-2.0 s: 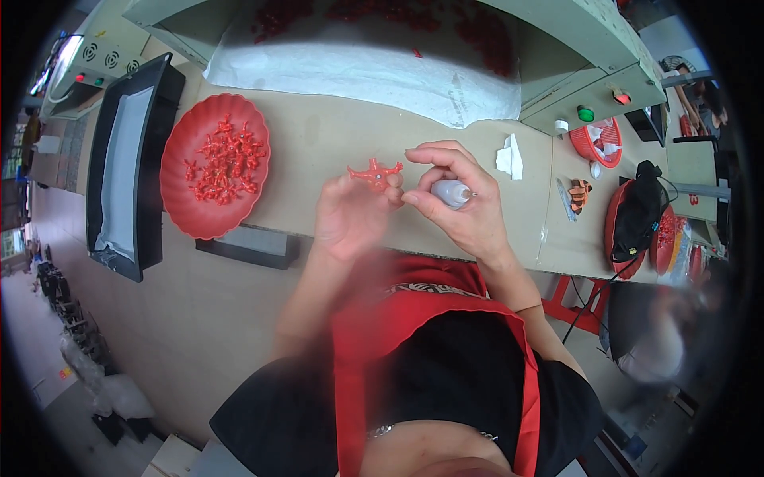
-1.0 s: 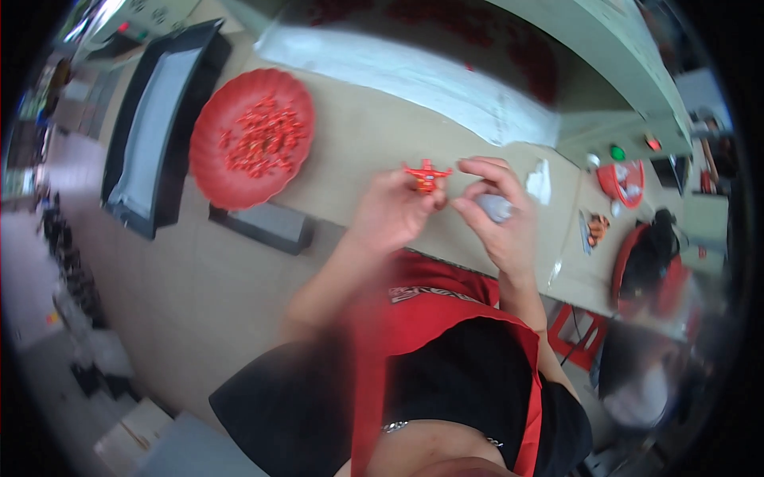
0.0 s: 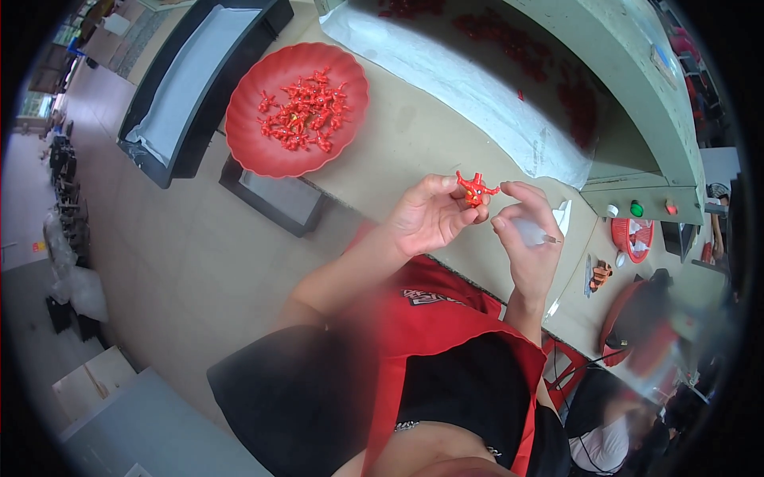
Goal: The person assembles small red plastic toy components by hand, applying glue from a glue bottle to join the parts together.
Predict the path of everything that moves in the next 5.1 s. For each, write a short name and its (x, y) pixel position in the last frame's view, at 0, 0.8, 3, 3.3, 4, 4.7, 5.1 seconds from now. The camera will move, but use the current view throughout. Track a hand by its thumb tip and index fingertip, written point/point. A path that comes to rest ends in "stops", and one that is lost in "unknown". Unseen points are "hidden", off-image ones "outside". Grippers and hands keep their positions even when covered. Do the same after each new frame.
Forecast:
white glue bottle: (531, 233) (525, 236) (563, 258) (559, 241) (562, 256) (570, 274) (571, 274)
red toy figure body: hidden hidden hidden (517, 92) (522, 206) (510, 203) (510, 207)
left hand: (450, 176)/(475, 183) (458, 198)/(474, 191) (496, 35)/(492, 35) (509, 85)/(517, 85) (513, 208)/(525, 188) (501, 197)/(515, 183) (501, 201)/(514, 187)
right hand: (495, 220)/(508, 190) (496, 224)/(509, 195) (541, 239)/(549, 224) (536, 229)/(552, 204) (553, 255)/(568, 232) (559, 275)/(576, 250) (560, 277)/(574, 251)

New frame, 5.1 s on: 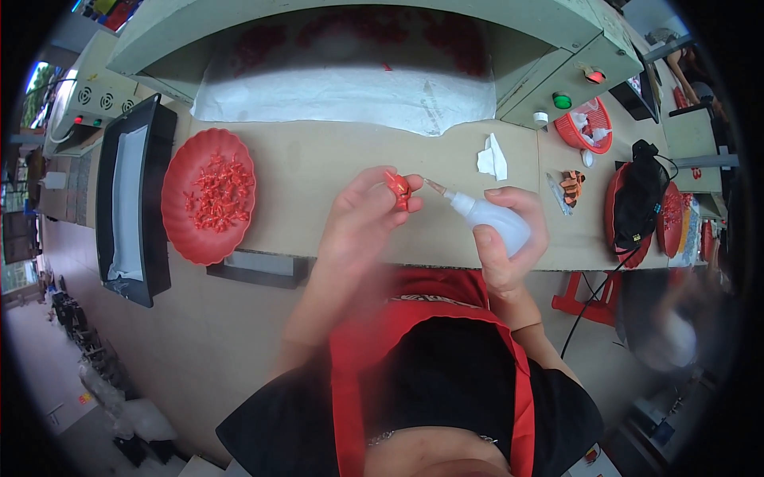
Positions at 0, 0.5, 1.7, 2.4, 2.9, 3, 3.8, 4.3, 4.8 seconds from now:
white glue bottle: (494, 222) (474, 240) (462, 236) (462, 239) (463, 242) (464, 242) (465, 241) (466, 244) (467, 231)
right hand: (476, 234)/(490, 194) (456, 238)/(468, 207) (444, 235)/(453, 206) (440, 235)/(451, 209) (442, 237)/(454, 215) (442, 237)/(454, 215) (446, 237)/(455, 210) (446, 238)/(456, 216) (447, 229)/(455, 202)

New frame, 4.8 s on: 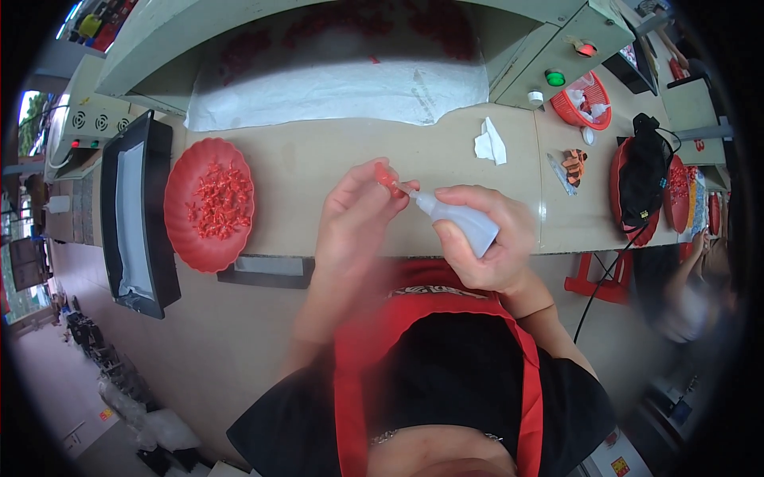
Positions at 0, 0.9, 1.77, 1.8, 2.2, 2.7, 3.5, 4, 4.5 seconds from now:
white glue bottle: (463, 223) (386, 59) (434, 181) (434, 185) (432, 220) (440, 240) (469, 238) (462, 216) (453, 194)
red toy figure body: (387, 179) (334, 173) (359, 180) (360, 182) (368, 190) (372, 196) (390, 258) (393, 249) (391, 227)
small red toy arm: (374, 60) hidden (368, 190) (369, 191) (370, 193) (375, 202) (394, 247) (397, 229) (389, 204)
left hand: (377, 187)/(385, 164) (323, 182)/(333, 161) (349, 190)/(353, 166) (350, 192)/(354, 167) (361, 202)/(359, 175) (366, 210)/(364, 187) (390, 274)/(386, 248) (397, 254)/(392, 237) (397, 238)/(386, 216)
right hand: (443, 222)/(447, 194) (378, 65)/(386, 56) (395, 193)/(385, 186) (395, 194)/(385, 187) (403, 202)/(390, 195) (404, 206)/(399, 207) (418, 242)/(416, 248) (415, 231)/(417, 227) (412, 211)/(410, 205)

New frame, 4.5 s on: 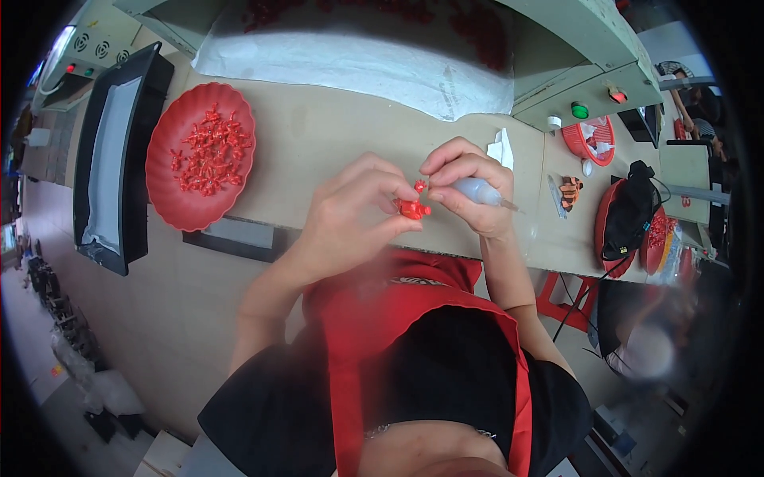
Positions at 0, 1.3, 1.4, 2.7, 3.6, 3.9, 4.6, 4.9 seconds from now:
white glue bottle: (479, 191) (459, 185) (458, 185) (462, 220) stops
red toy figure body: (412, 210) (385, 188) (385, 188) (383, 162) stops
small red toy arm: (420, 186) (402, 182) (402, 182) hidden hidden hidden hidden hidden
left hand: (414, 223)/(412, 198) (359, 188)/(389, 180) (360, 188)/(389, 180) (390, 179)/(375, 154) (390, 180)/(379, 158) stops
right hand: (432, 199)/(434, 192) (416, 185)/(417, 182) (415, 184)/(417, 182) (443, 220)/(456, 194) stops

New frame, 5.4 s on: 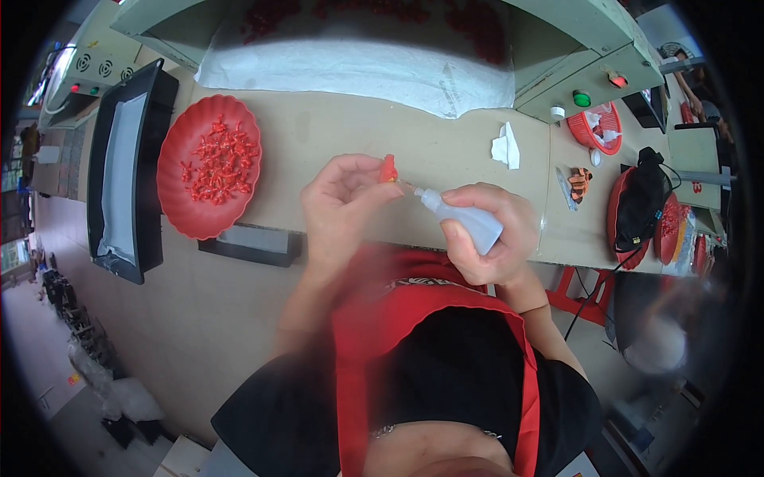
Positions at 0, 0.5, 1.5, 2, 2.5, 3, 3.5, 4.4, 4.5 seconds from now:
white glue bottle: (469, 222) (466, 222) (331, 63) (301, 35) (453, 118) (515, 169) (522, 178) (499, 203) (500, 201)
red toy figure body: (387, 171) (388, 173) (317, 166) (324, 138) (373, 144) (428, 174) (440, 171) stops
small red toy arm: hidden hidden hidden hidden hidden hidden (491, 173) (456, 186) (457, 186)
right hand: (449, 221)/(456, 198) (447, 220)/(455, 197) (346, 17)/(350, 12) (302, 44)/(310, 38) (435, 131)/(427, 126) (493, 170)/(485, 158) (502, 177)/(488, 167) (467, 196)/(472, 186) (467, 197)/(472, 186)

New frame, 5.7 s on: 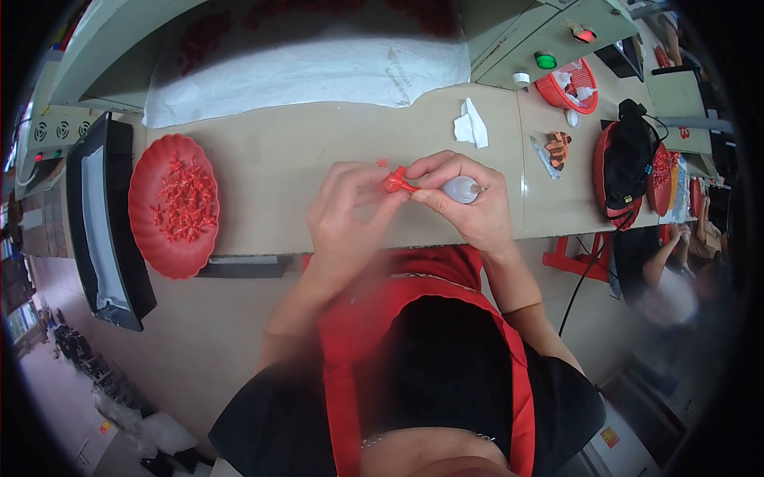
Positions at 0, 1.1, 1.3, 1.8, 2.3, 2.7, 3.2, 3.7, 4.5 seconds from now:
white glue bottle: (461, 188) (436, 176) (446, 169) (470, 153) (469, 158) (470, 156) (473, 157) (473, 153) hidden
red toy figure body: (395, 180) (372, 164) (379, 174) (400, 165) (401, 164) (402, 162) (405, 164) (401, 161) (400, 170)
small red toy arm: (411, 187) hidden hidden (421, 161) (420, 163) (422, 160) (425, 164) (424, 158) (420, 174)
left hand: (400, 190)/(386, 170) (373, 181)/(368, 163) (384, 182)/(380, 163) (411, 171)/(394, 157) (409, 170)/(395, 157) (410, 170)/(396, 154) (413, 172)/(399, 154) (410, 168)/(395, 154) (407, 179)/(392, 162)
right hand: (420, 194)/(422, 186) (409, 188)/(411, 175) (408, 186)/(410, 174) (430, 165)/(437, 156) (428, 168)/(437, 161) (431, 170)/(438, 159) (432, 171)/(441, 159) (432, 162)/(440, 153) unknown

